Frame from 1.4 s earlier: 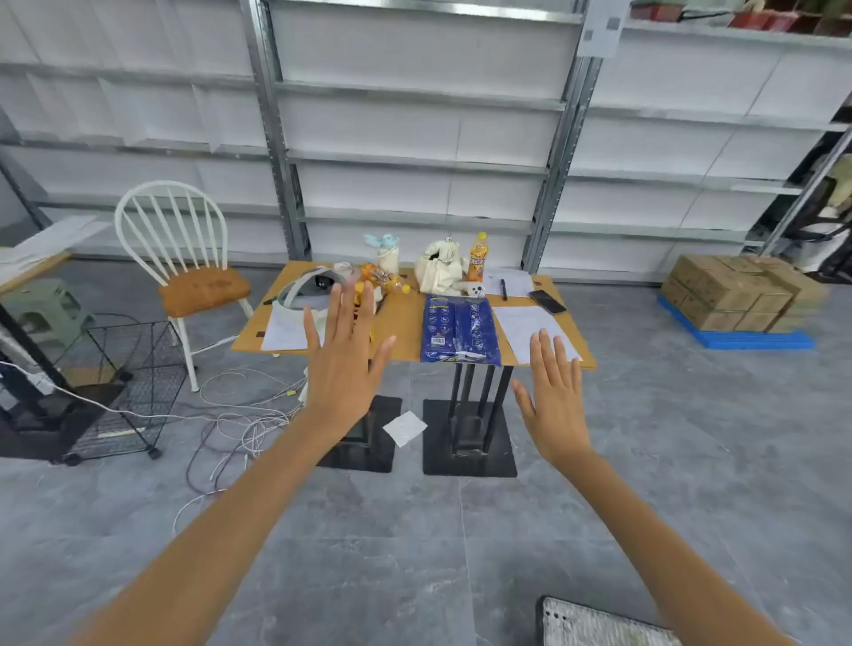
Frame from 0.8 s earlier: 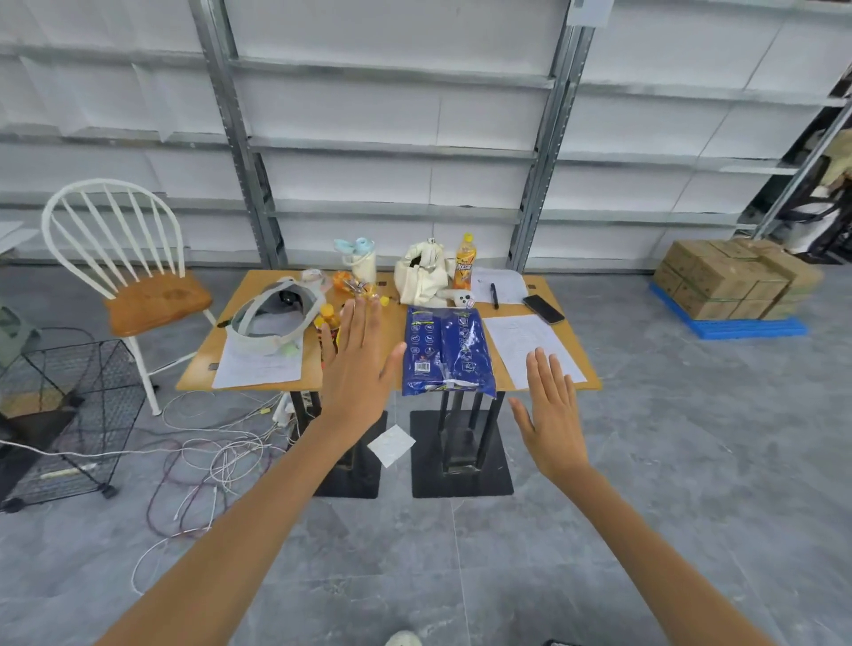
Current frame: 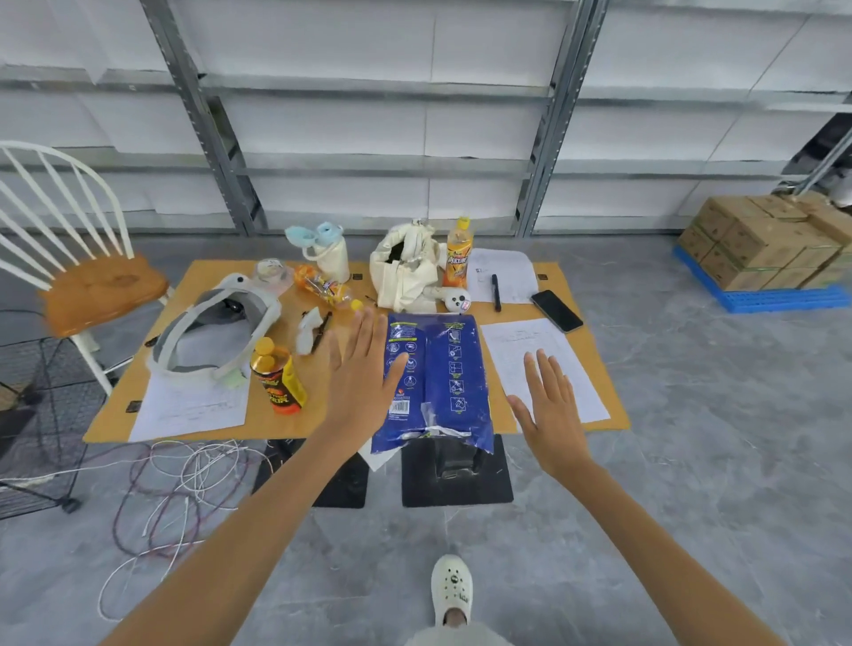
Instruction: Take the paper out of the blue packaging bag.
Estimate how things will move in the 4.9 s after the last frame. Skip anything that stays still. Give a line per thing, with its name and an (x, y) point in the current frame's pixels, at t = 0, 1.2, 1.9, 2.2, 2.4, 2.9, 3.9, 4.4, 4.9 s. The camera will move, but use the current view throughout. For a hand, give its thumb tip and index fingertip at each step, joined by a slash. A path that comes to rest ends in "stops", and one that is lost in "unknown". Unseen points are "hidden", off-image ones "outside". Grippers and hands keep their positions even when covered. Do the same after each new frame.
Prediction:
blue paper packaging bag: (434, 381) (429, 369) (430, 374) (430, 373) (432, 373) (429, 370) (432, 371) (433, 366) (432, 363)
left hand: (400, 350)/(378, 311) (419, 397)/(421, 403) (401, 495)/(415, 468) (392, 438)/(391, 408) (390, 434)/(395, 415) (402, 437)/(398, 401) (364, 408)/(335, 411) (366, 404)/(340, 400) (368, 402)/(344, 396)
right hand: (511, 392)/(528, 353) (469, 422)/(471, 400) (471, 451)/(469, 403) (467, 430)/(468, 401) (481, 419)/(485, 409) (486, 390)/(465, 399) (461, 432)/(449, 398) (487, 428)/(473, 418) (478, 399)/(457, 391)

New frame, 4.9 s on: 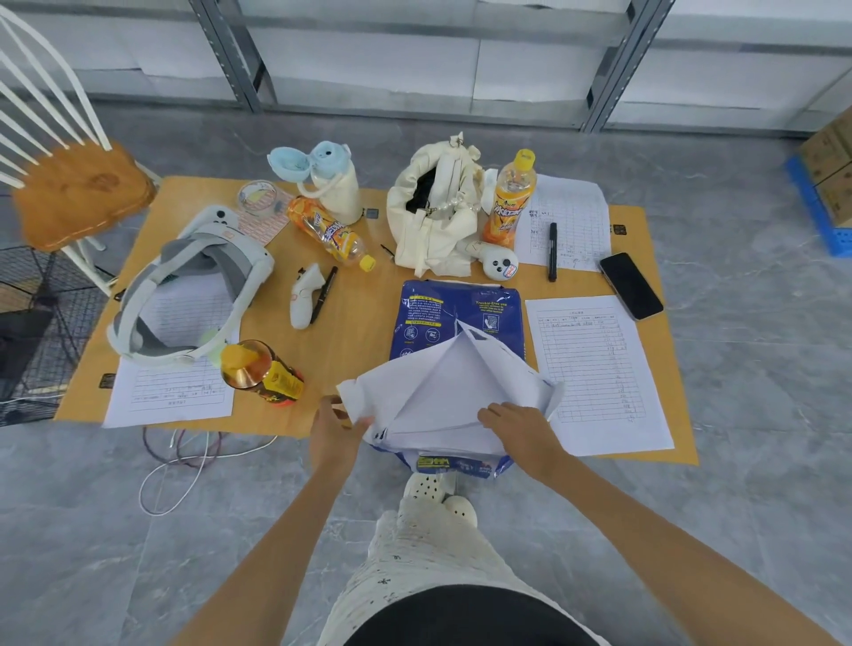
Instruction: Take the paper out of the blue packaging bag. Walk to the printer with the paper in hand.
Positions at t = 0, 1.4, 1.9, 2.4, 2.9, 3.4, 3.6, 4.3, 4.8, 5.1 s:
stack of white paper: (450, 400) (516, 113) (455, 121) (353, 122) (90, 384) outside hidden hidden hidden hidden
left hand: (372, 416)/(344, 403) (430, 166)/(424, 164) (392, 149)/(377, 134) (299, 156)/(290, 151) (44, 458)/(25, 455) unknown
right hand: (511, 434)/(486, 419) (686, 3)/(629, 35) (521, 127)/(495, 113) (422, 137)/(406, 118) (215, 300)/(182, 284) outside unknown

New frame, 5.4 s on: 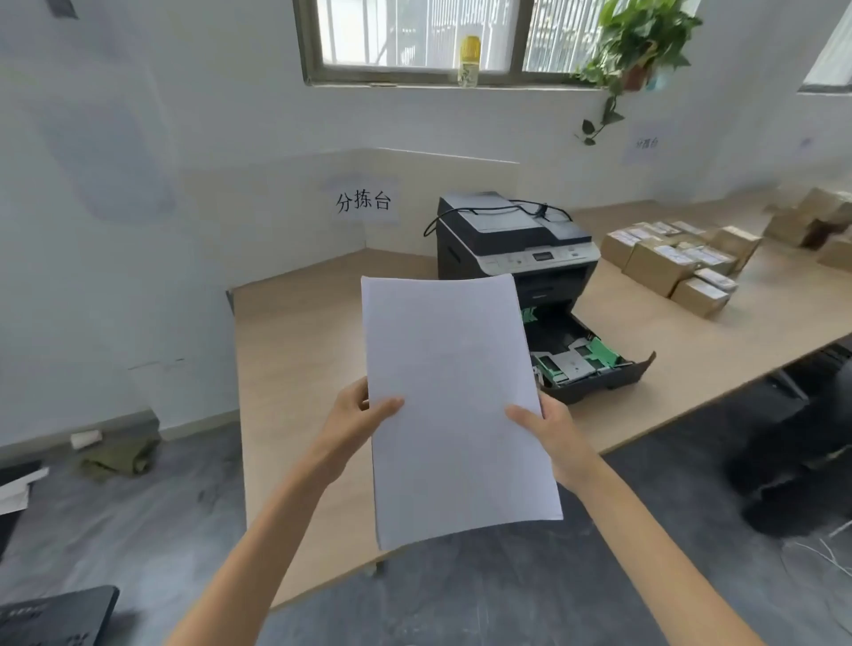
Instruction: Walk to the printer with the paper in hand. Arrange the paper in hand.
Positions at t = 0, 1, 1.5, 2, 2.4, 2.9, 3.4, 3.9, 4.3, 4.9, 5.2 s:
stack of white paper: (454, 405) (429, 274) (403, 269) (394, 311) (399, 325) (369, 281) (398, 278) (401, 297) (396, 308) (397, 339) (399, 323)
left hand: (407, 396)/(412, 382) (392, 271)/(398, 270) (380, 261)/(383, 258) (377, 319)/(377, 323) (379, 338)/(380, 331) (361, 301)/(350, 303) (359, 280)/(358, 283) (360, 305)/(361, 306) (350, 332)/(356, 324) (362, 367)/(363, 362) (364, 337)/(360, 331)
right hand: (504, 405)/(496, 391) (467, 248)/(452, 254) (422, 244)/(418, 254) (407, 305)/(405, 300) (414, 329)/(413, 321) (429, 261)/(411, 273) (438, 274)/(432, 275) (440, 280)/(434, 284) (427, 300)/(427, 306) (425, 334)/(423, 332) (426, 305)/(422, 302)

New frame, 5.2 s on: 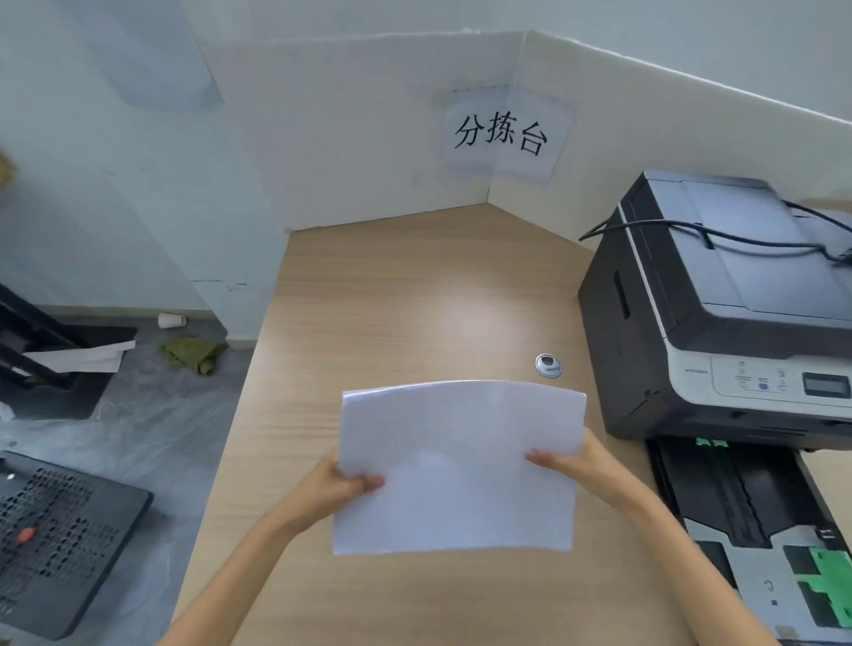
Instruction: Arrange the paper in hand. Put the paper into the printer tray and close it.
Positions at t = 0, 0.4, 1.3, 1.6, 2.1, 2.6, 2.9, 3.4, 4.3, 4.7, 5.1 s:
stack of white paper: (459, 466) (496, 422) (493, 509) (559, 567) outside outside outside outside (796, 557) (772, 551) (774, 556)
left hand: (385, 480)/(387, 454) (300, 417)/(375, 405) (379, 526)/(408, 485) (456, 562)/(478, 505) (667, 642)/outside outside outside (834, 609)/(844, 613) (739, 547)/(714, 533) (714, 545)/(689, 531) (708, 552)/(714, 545)
right hand: (525, 449)/(522, 423) (571, 454)/(560, 417) (744, 521)/(637, 498) (700, 572)/(666, 554) outside outside outside outside outside/(848, 556) (851, 565)/(831, 556) outside/(832, 560)

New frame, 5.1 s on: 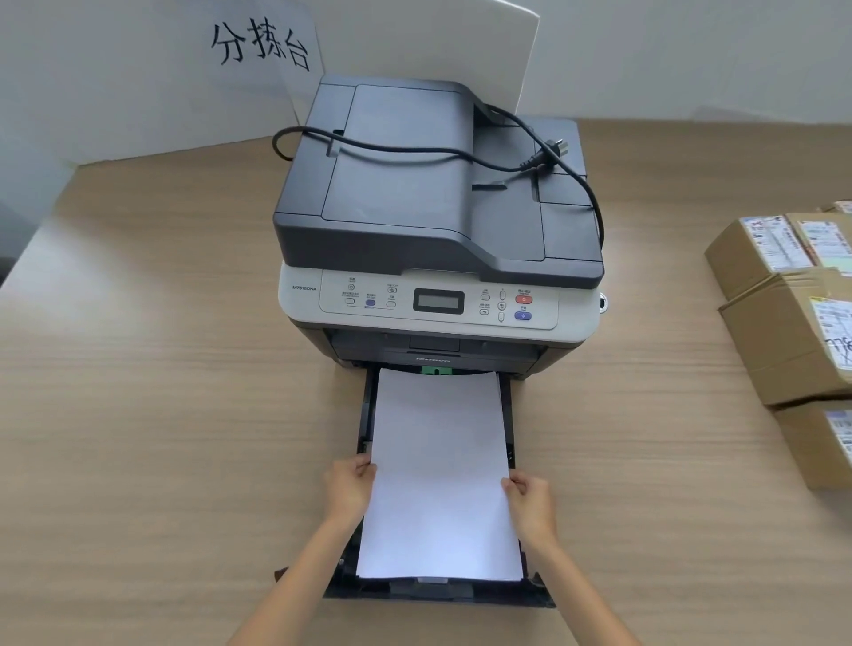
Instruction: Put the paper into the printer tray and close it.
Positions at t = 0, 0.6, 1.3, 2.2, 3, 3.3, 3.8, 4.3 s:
left hand: (369, 469)/(382, 463) (370, 465)/(373, 455) (373, 448)/(374, 438) (346, 497)/(362, 476) (327, 537)/(352, 493) (325, 538)/(355, 494) (323, 544)/(355, 498) (341, 524)/(369, 522)
right hand: (507, 482)/(501, 476) (507, 489)/(511, 482) (501, 473)/(501, 465) (528, 517)/(525, 490) (527, 555)/(518, 524) (528, 556)/(519, 523) (541, 580)/(516, 523) (523, 564)/(514, 519)

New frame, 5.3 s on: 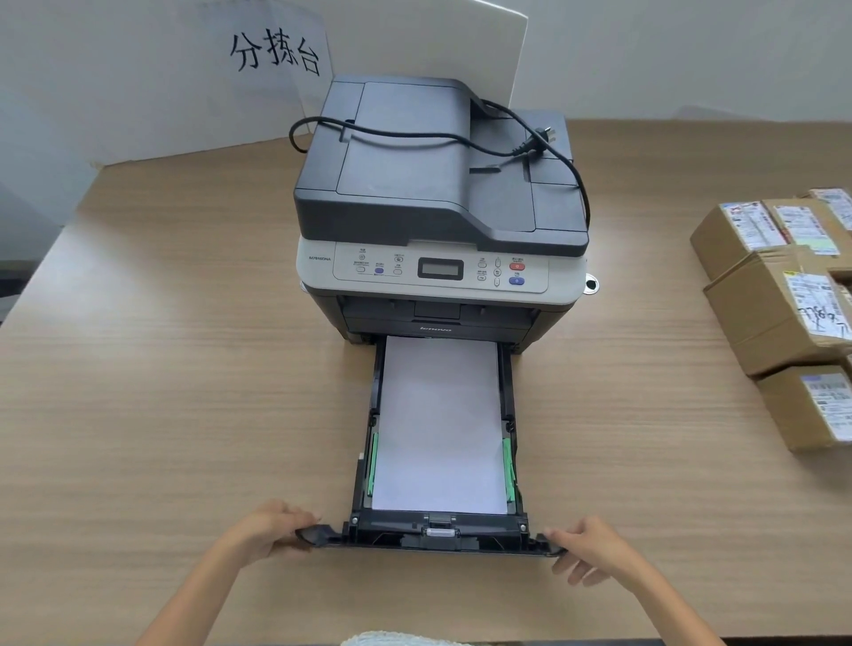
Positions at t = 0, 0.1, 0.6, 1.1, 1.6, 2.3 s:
stack of white paper: (441, 422) (441, 422) (437, 391) hidden hidden hidden
black printer paper tray: (441, 449) (441, 450) (436, 417) (437, 361) (437, 359) (434, 349)
left hand: (317, 522)/(316, 535) (310, 527)/(316, 534) (313, 466)/(317, 473) (319, 355)/(331, 357) (351, 362)/(345, 325) (356, 343)/(346, 336)
right hand: (546, 532)/(554, 557) (551, 540)/(556, 565) (543, 486)/(546, 505) (537, 359)/(528, 374) (513, 370)/(525, 329) (510, 352)/(521, 336)

